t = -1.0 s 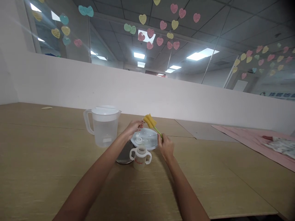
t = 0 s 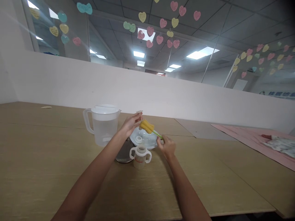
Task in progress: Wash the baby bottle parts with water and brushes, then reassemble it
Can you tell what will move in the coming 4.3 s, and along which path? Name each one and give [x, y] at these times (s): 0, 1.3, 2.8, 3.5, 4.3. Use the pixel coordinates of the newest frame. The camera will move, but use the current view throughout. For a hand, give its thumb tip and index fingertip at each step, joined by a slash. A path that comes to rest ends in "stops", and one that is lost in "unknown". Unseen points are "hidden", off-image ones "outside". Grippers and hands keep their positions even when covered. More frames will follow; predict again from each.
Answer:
yellow sponge brush with green handle: [153, 130] [154, 130] [158, 127] [155, 128] [154, 132]
clear straw with white weight ball: [139, 118] [120, 146] hidden [122, 148] [122, 148]
clear dome bottle cap: hidden [141, 133] [146, 137] [141, 120] [144, 125]
left hand: [141, 115]/[142, 114] [130, 139]/[128, 139] [146, 142]/[147, 140] [141, 117]/[139, 116] [145, 134]/[147, 125]

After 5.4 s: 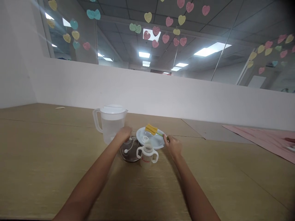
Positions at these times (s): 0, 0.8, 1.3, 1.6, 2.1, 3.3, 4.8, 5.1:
yellow sponge brush with green handle: [157, 133] [160, 130] [160, 130] [161, 130] [164, 130] [160, 131] [155, 140] [156, 140]
clear silicone nipple: hidden hidden [150, 139] [150, 138] [149, 123] [136, 137] [133, 148] [133, 148]
left hand: [132, 139]/[133, 133] [148, 139]/[151, 138] [150, 143]/[151, 143] [150, 143]/[151, 139] [152, 126]/[148, 122] [137, 139]/[138, 135] [141, 134]/[143, 135] [145, 141]/[144, 139]
right hand: [165, 135]/[168, 141] [167, 134]/[169, 139] [168, 134]/[169, 139] [168, 134]/[170, 139] [172, 135]/[171, 142] [166, 135]/[169, 139] [163, 137]/[167, 142] [166, 136]/[168, 141]

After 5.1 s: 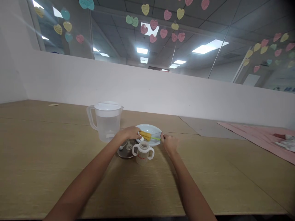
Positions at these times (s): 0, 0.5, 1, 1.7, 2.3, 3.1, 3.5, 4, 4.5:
yellow sponge brush with green handle: [152, 138] [154, 134] [157, 130] [155, 134] [156, 134] [158, 131] [159, 130] [165, 125] [154, 131]
baby bottle with white handles: [143, 153] [143, 153] [143, 153] [143, 153] [143, 153] [143, 153] [147, 152] [142, 125] [138, 126]
white screw collar ring: [140, 139] [141, 132] [145, 126] [134, 128] [128, 147] stops
left hand: [141, 138]/[140, 137] [142, 136]/[142, 132] [145, 131]/[149, 121] [133, 132]/[132, 130] [131, 148]/[128, 145] [151, 144]/[144, 144] [153, 158]/[151, 143] [150, 130]/[148, 118] [143, 129]/[147, 125]
right hand: [162, 134]/[164, 138] [165, 132]/[166, 139] [167, 132]/[166, 138] [167, 133]/[168, 140] [168, 133]/[168, 140] [169, 132]/[169, 138] [170, 132]/[168, 139] [173, 135]/[169, 136] [166, 135]/[165, 139]

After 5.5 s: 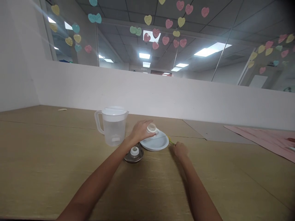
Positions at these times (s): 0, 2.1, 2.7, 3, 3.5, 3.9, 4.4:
baby bottle with white handles: [148, 131] [154, 158] stops
clear straw with white weight ball: hidden [129, 148] [152, 127] [154, 129] [155, 131] stops
thin wire straw brush: [158, 139] [157, 139] [169, 134] [172, 135] [170, 135] stops
left hand: [155, 134]/[153, 122] [138, 141]/[138, 140] [150, 127]/[152, 127] [151, 129]/[154, 129] [152, 130]/[154, 130] [154, 131]/[155, 132] [156, 131]/[156, 133]
right hand: [176, 145]/[176, 147] [168, 138]/[166, 134] [179, 132]/[183, 131] [183, 133]/[186, 132] [182, 133]/[184, 133] [182, 133]/[184, 133] [179, 132]/[181, 131]

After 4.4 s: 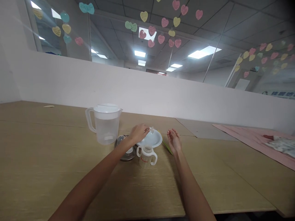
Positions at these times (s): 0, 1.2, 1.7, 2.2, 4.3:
clear straw with white weight ball: [149, 129] [154, 131] [150, 128] [143, 132] [148, 152]
thin wire straw brush: [161, 133] [159, 132] [169, 135] [159, 136] [152, 139]
left hand: [150, 130]/[149, 132] [154, 132]/[153, 135] [150, 129]/[150, 131] [143, 135]/[144, 137] unknown
right hand: [171, 131]/[173, 130] [163, 131]/[164, 127] [182, 132]/[183, 132] [170, 134]/[170, 133] [163, 136]/[161, 136]

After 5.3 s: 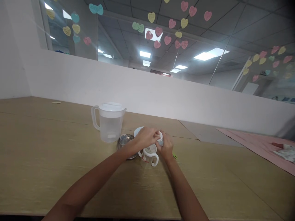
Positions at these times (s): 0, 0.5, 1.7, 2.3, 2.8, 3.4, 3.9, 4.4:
baby bottle with white handles: [148, 158] [148, 158] [146, 159] [146, 160] [145, 157] [143, 153] stops
clear silicone nipple: [157, 136] [162, 137] [162, 133] [153, 141] [149, 140] [145, 137] stops
white screw collar ring: [160, 136] [164, 137] [161, 140] [152, 146] [148, 145] [145, 145] stops
left hand: [158, 137]/[157, 139] [159, 139]/[157, 144] [147, 153]/[149, 150] [147, 152]/[151, 140] [144, 154]/[148, 144] [146, 145]/[151, 136] [152, 144]/[154, 134] [150, 146]/[152, 131]
right hand: [156, 140]/[159, 131] [161, 140]/[163, 132] [158, 138]/[160, 136] [150, 148]/[149, 143] [146, 148]/[146, 143] [142, 151]/[145, 136] [145, 152]/[145, 136] [144, 153]/[145, 136]

